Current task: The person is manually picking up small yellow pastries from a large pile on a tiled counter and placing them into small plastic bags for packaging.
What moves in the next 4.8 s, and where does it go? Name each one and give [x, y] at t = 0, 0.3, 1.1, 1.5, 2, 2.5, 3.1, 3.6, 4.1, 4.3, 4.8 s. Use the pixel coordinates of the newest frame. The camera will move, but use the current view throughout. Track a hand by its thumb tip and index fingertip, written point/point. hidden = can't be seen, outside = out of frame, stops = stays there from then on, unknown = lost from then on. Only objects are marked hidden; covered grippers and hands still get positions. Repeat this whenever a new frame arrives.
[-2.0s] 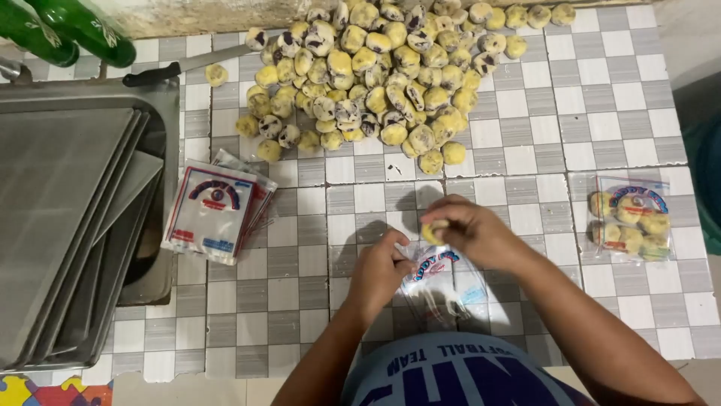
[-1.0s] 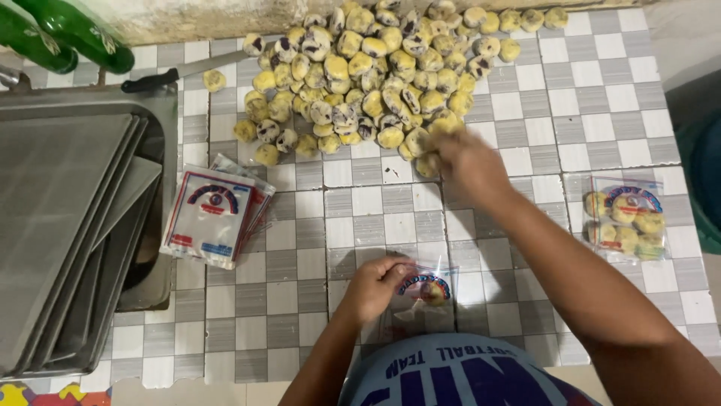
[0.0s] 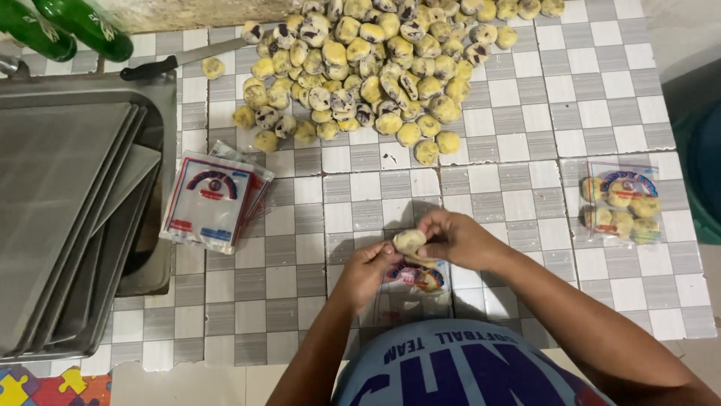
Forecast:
clear printed plastic bag: [415, 289] [413, 295] [414, 282] [422, 284] [424, 267] [435, 273] [432, 267] [429, 268] [428, 265] [426, 268] [424, 282]
round yellow pastry: [428, 279] [424, 292] [438, 300] [449, 295] [450, 280] [457, 284] hidden hidden hidden hidden hidden
round yellow pastry: [409, 240] [392, 269] [390, 299] [406, 303] [408, 291] hidden hidden hidden hidden hidden hidden
round yellow pastry: [448, 142] [448, 142] [448, 142] [448, 142] [445, 145] [439, 243] hidden hidden hidden hidden hidden
round yellow pastry: [409, 134] [409, 134] [409, 134] [409, 134] [409, 134] [409, 134] [409, 134] [409, 134] [416, 183] [408, 228] [394, 255]
left hand: [389, 247]/[398, 243] [404, 270]/[400, 250] [397, 286]/[397, 269] [409, 276]/[408, 278] [409, 267]/[410, 264] [424, 264]/[422, 262] [405, 243]/[416, 247] [399, 242]/[409, 246] [417, 274]/[408, 238] [402, 271]/[394, 234] [414, 273]/[393, 231]
right hand: [419, 256]/[418, 238] [405, 273]/[405, 269] [411, 277]/[429, 303] [442, 280]/[435, 284] [439, 148]/[448, 134] [444, 251]/[434, 244] [424, 177]/[428, 155] [402, 164]/[402, 158] [419, 197]/[417, 181] [417, 231]/[405, 223] [405, 240]/[396, 244]

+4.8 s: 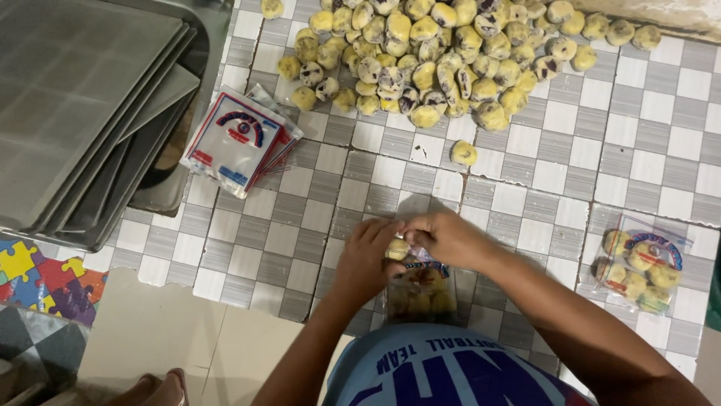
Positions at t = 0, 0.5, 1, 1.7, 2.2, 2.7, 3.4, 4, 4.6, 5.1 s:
clear printed plastic bag: [419, 282] [411, 290] [412, 293] [416, 285] [413, 283] [501, 286] [522, 308] [510, 311] [506, 305] [611, 256]
round yellow pastry: [398, 248] [395, 257] [390, 275] hidden hidden hidden hidden hidden hidden hidden
left hand: [411, 270]/[404, 224] [399, 266]/[397, 248] [390, 264]/[387, 258] [394, 281]/[384, 262] [393, 278]/[393, 271] [535, 300]/[510, 258] [540, 291]/[536, 306] [498, 336]/[520, 331] [514, 333]/[521, 323] [643, 228]/[623, 227]
right hand: [413, 236]/[403, 238] [411, 289]/[418, 264] [418, 285]/[418, 266] [415, 274]/[418, 232] [418, 285]/[426, 267] [526, 270]/[514, 267] [541, 329]/[542, 295] [545, 337]/[535, 337] [524, 340]/[523, 314] [682, 247]/[690, 240]

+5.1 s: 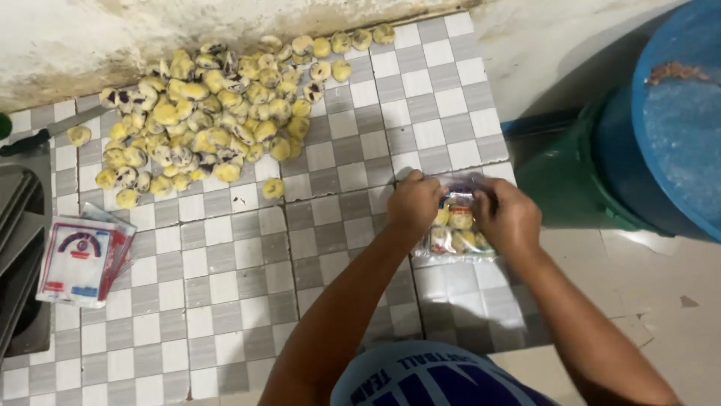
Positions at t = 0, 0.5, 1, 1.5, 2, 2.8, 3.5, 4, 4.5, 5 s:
clear printed plastic bag: [460, 220] [468, 207] [458, 207] [465, 215] stops
clear printed plastic bag: hidden hidden [74, 265] [99, 259] [104, 265] [183, 309] [246, 303] [272, 314] [253, 321] [259, 311]
round yellow pastry: [273, 188] [273, 188] [273, 188] [278, 186] [268, 198] [258, 254] [283, 280] [260, 281] [252, 311] [268, 304]
left hand: [445, 191]/[436, 195] [443, 189]/[433, 187] [117, 232]/[95, 229] [65, 260]/[62, 260] [89, 239]/[84, 239] [159, 289]/[163, 298] [229, 302]/[236, 305] [270, 304]/[266, 300] [233, 292]/[255, 287] [234, 286]/[259, 285]
right hand: [477, 195]/[480, 187] [430, 252]/[435, 211] [409, 260]/[431, 207] [284, 191]/[285, 175] [273, 207]/[275, 188] [263, 261]/[270, 241] [285, 290]/[291, 265] [267, 286]/[263, 272] [269, 292]/[264, 296] [276, 180]/[276, 166]

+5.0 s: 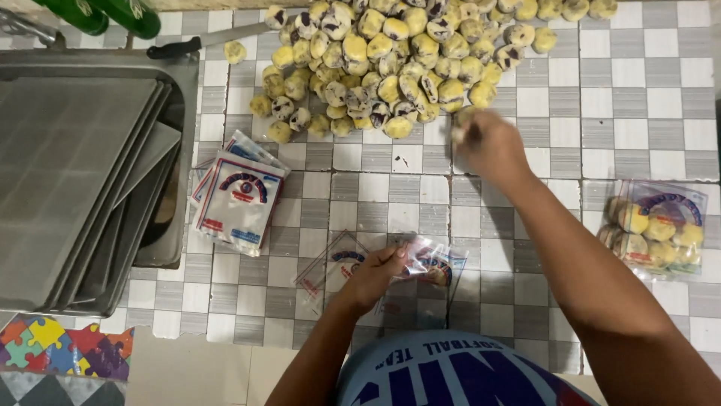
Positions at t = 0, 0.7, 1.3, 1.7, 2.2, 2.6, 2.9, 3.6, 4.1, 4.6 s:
clear printed plastic bag: [426, 280] [417, 284] [417, 290] [422, 277] [420, 267] [423, 270] [432, 276] [441, 274] [434, 273] [432, 264]
round yellow pastry: [464, 126] [431, 280] hidden hidden hidden hidden hidden hidden hidden hidden
round yellow pastry: [482, 95] [474, 106] [413, 277] hidden hidden hidden hidden hidden hidden hidden
left hand: [403, 248]/[414, 252] [406, 243]/[416, 265] [405, 248]/[414, 250] [408, 263]/[421, 255] [406, 268]/[409, 241] [407, 261]/[411, 252] [424, 263]/[420, 259] [434, 275]/[426, 260] [430, 294]/[417, 264] [426, 283]/[408, 272]
right hand: [453, 144]/[458, 129] [469, 127]/[476, 107] [417, 261]/[409, 255] [458, 276]/[409, 229] [442, 285]/[430, 256] [439, 275]/[439, 253] [433, 291]/[433, 259] [438, 248]/[439, 265] [431, 279]/[430, 260] [438, 258]/[436, 259]

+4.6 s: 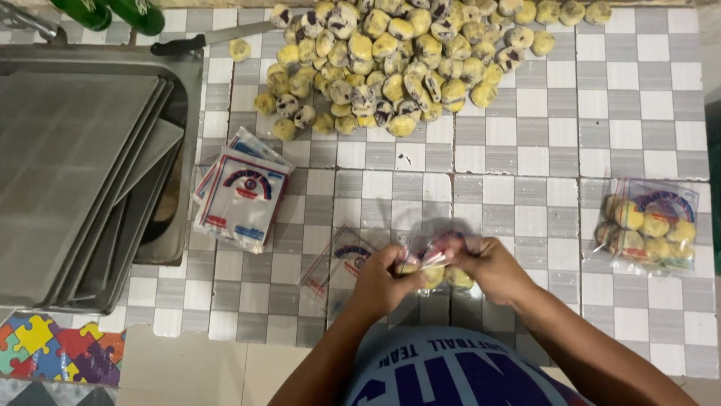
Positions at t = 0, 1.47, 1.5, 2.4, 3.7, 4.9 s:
clear printed plastic bag: [435, 259] [413, 271] [413, 273] [403, 305] [399, 309] [403, 304]
bunch of yellow pastries: [439, 92] [448, 187] [447, 187] [461, 180] stops
round yellow pastry: hidden [371, 230] [371, 230] [372, 228] [405, 285] hidden
round yellow pastry: hidden hidden hidden hidden [395, 202] [398, 256]
left hand: [429, 278]/[411, 267] [398, 272]/[396, 273] [400, 274]/[397, 273] [397, 276]/[400, 277] [390, 303]/[397, 274] [373, 307]/[374, 247]
right hand: [442, 253]/[439, 254] [440, 206]/[436, 183] [440, 205]/[436, 184] [382, 236]/[384, 235] [396, 218]/[399, 198] [404, 266]/[397, 253]

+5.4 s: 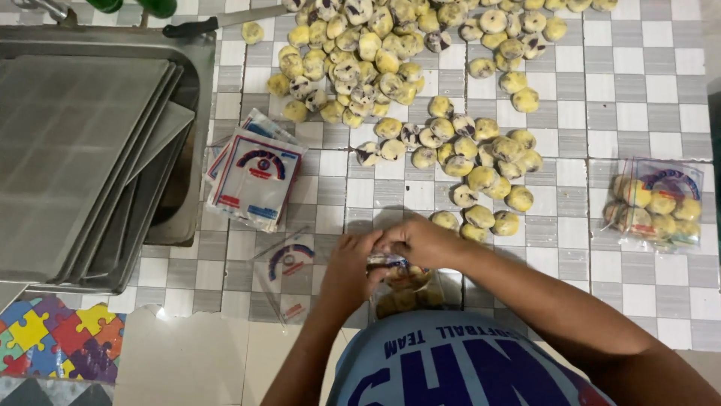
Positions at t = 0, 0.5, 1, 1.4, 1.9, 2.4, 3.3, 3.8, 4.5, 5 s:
clear printed plastic bag: [412, 284] [399, 285] [402, 280] [408, 279] [476, 272] [663, 200] [702, 198] [667, 201] stops
clear printed plastic bag: [288, 273] [288, 273] [288, 273] [288, 273] [288, 273] [288, 273] [290, 275] [323, 275] [327, 251] [364, 259]
round yellow pastry: hidden hidden hidden hidden hidden hidden [440, 219] [440, 219] [426, 233] [420, 222]
left hand: [390, 274]/[379, 233] [379, 260]/[379, 257] [378, 264]/[373, 262] [383, 265]/[377, 254] [462, 258]/[457, 245] [675, 162]/[673, 150] [289, 260]/[253, 245] [315, 267]/[290, 239] [311, 231]/[294, 212] [343, 232]/[345, 230]
right hand: [385, 254]/[382, 256] [391, 288]/[397, 259] [402, 255]/[395, 232] [396, 260]/[413, 255] [491, 253]/[483, 248] [700, 174]/[699, 166] [664, 204]/[690, 168] [448, 242]/[455, 216] [434, 251]/[429, 220] [422, 237]/[429, 218]

